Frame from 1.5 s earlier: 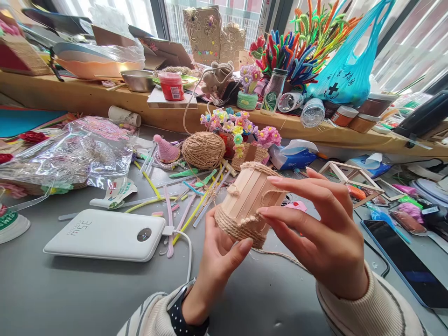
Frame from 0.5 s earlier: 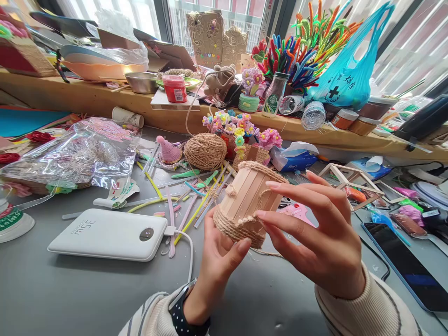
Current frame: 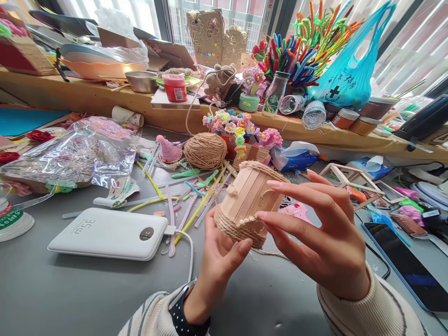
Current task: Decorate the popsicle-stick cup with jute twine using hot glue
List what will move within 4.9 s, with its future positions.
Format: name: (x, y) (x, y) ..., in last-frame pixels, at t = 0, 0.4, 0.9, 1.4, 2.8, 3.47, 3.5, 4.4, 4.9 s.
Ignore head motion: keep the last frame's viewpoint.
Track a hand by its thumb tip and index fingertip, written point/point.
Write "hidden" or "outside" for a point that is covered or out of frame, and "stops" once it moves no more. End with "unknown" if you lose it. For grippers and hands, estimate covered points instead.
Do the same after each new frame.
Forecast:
popsicle-stick cup with twine trim: (249, 203) (249, 203) (247, 201) (247, 201) (205, 173) (216, 181) (216, 182) (221, 183) (227, 186)
pink hot glue gun: (297, 212) (297, 212) (297, 212) (297, 212) (297, 212) (297, 212) (297, 212) (301, 220) (304, 215)
left hand: (251, 237)/(230, 203) (252, 236)/(231, 203) (252, 231)/(232, 203) (251, 230)/(231, 203) (201, 198)/(191, 178) (213, 204)/(203, 186) (213, 204)/(203, 186) (217, 205)/(207, 183) (223, 208)/(212, 188)
right hand: (271, 222)/(263, 220) (274, 217)/(267, 212) (269, 215)/(262, 214) (272, 213)/(260, 209) (256, 218)/(248, 215) (233, 252)/(228, 254) (234, 252)/(228, 253) (294, 221)/(306, 213) (297, 216)/(305, 216)

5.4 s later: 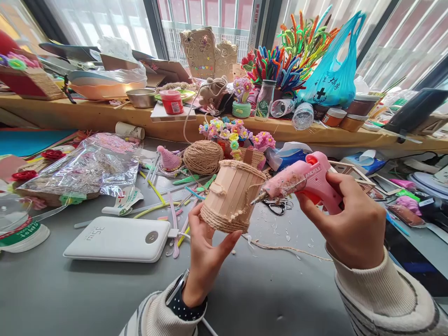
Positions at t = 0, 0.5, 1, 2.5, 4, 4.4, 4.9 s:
pink hot glue gun: (305, 180) (296, 184) (300, 184) (304, 181) (310, 183) (318, 183) (312, 182)
right hand: (299, 192)/(317, 176) (291, 198)/(308, 180) (293, 198)/(313, 180) (299, 195)/(317, 184) (308, 198)/(324, 181) (303, 199)/(323, 188) (305, 198)/(329, 175)

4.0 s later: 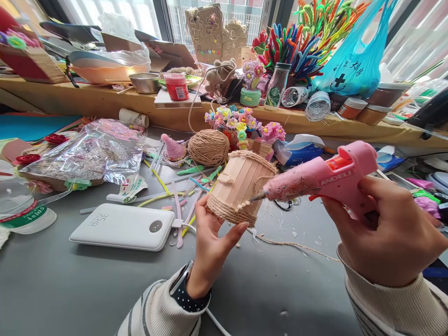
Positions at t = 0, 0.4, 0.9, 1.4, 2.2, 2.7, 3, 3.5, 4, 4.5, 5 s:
popsicle-stick cup with twine trim: (241, 189) (241, 189) (241, 189) (240, 190) (241, 189) (238, 189) (236, 187) (205, 173) (207, 175) (209, 177) (212, 177)
pink hot glue gun: (329, 178) (338, 178) (331, 177) (332, 176) (328, 177) (329, 178) (330, 175) (296, 188) (295, 199) (297, 207) (297, 207)
left hand: (245, 221)/(218, 195) (244, 221)/(218, 196) (245, 219)/(218, 195) (246, 219)/(218, 195) (245, 219)/(217, 196) (244, 216)/(217, 194) (238, 214)/(215, 192) (192, 193)/(197, 178) (194, 194)/(200, 181) (199, 194)/(205, 189) (204, 195)/(206, 188)
right hand: (323, 194)/(346, 177) (318, 195)/(343, 184) (320, 194)/(353, 170) (323, 195)/(360, 167) (323, 195)/(361, 165) (324, 195)/(360, 167) (322, 191)/(353, 168) (294, 194)/(303, 191) (290, 205)/(301, 202) (244, 241)/(239, 243) (243, 248)/(240, 247)

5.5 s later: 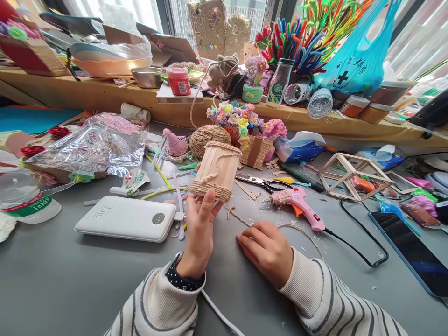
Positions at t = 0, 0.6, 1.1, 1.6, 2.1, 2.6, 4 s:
popsicle-stick cup with twine trim: (216, 172) (218, 172) (220, 173) (228, 175) (243, 183) (248, 185) (249, 187)
small cream bead: hidden hidden hidden (245, 230) (265, 185) (268, 184) (256, 194)
left hand: (211, 188)/(208, 181) (213, 189)/(210, 182) (214, 189)/(210, 183) (223, 193)/(213, 184) (238, 199)/(226, 186) (249, 213)/(228, 189) (246, 211)/(230, 188)
right hand: (242, 238)/(239, 240) (244, 237)/(240, 237) (243, 237)/(239, 237) (248, 230)/(244, 231) (275, 188)/(269, 186) (277, 187)/(270, 185) (263, 202)/(260, 195)

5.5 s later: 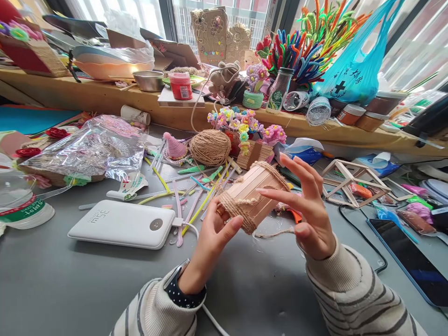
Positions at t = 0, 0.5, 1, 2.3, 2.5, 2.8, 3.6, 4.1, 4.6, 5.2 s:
popsicle-stick cup with twine trim: (252, 196) (268, 214) (266, 214) (225, 192) (226, 192) (231, 191) (248, 195) (264, 189) (265, 189) (277, 180)
left hand: (242, 213)/(236, 192) (243, 213)/(250, 201) (242, 213)/(250, 203) (242, 224)/(201, 198) (241, 222)/(200, 198) (239, 218)/(206, 190) (234, 203)/(229, 181) (236, 178)/(271, 199) (213, 173)/(235, 173) (196, 169)/(226, 170)
right hand: (300, 229)/(261, 194) (317, 253)/(258, 207) (289, 273)/(258, 210) (254, 276)/(247, 202) (251, 274)/(247, 201) (265, 265)/(255, 194) (285, 186)/(274, 192) (307, 179)/(286, 180) (309, 178)/(290, 179) (321, 172)/(303, 171)

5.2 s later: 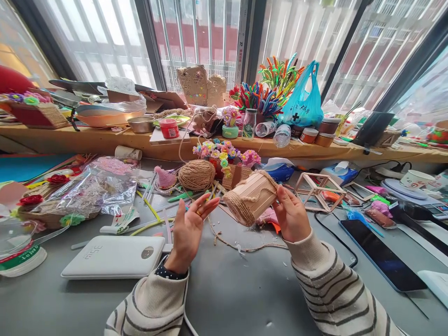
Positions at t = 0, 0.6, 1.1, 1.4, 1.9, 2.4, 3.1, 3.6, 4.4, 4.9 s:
popsicle-stick cup with twine trim: (251, 198) (238, 215) (239, 221) (239, 221) (237, 219) (233, 212) (221, 209) stops
left hand: (184, 197)/(211, 195) (212, 216)/(232, 210) (204, 220)/(232, 216) (204, 220)/(234, 214) (204, 216)/(233, 215) (214, 225)/(235, 211) (217, 235)/(232, 208) stops
right hand: (279, 187)/(270, 187) (284, 216)/(257, 201) unknown

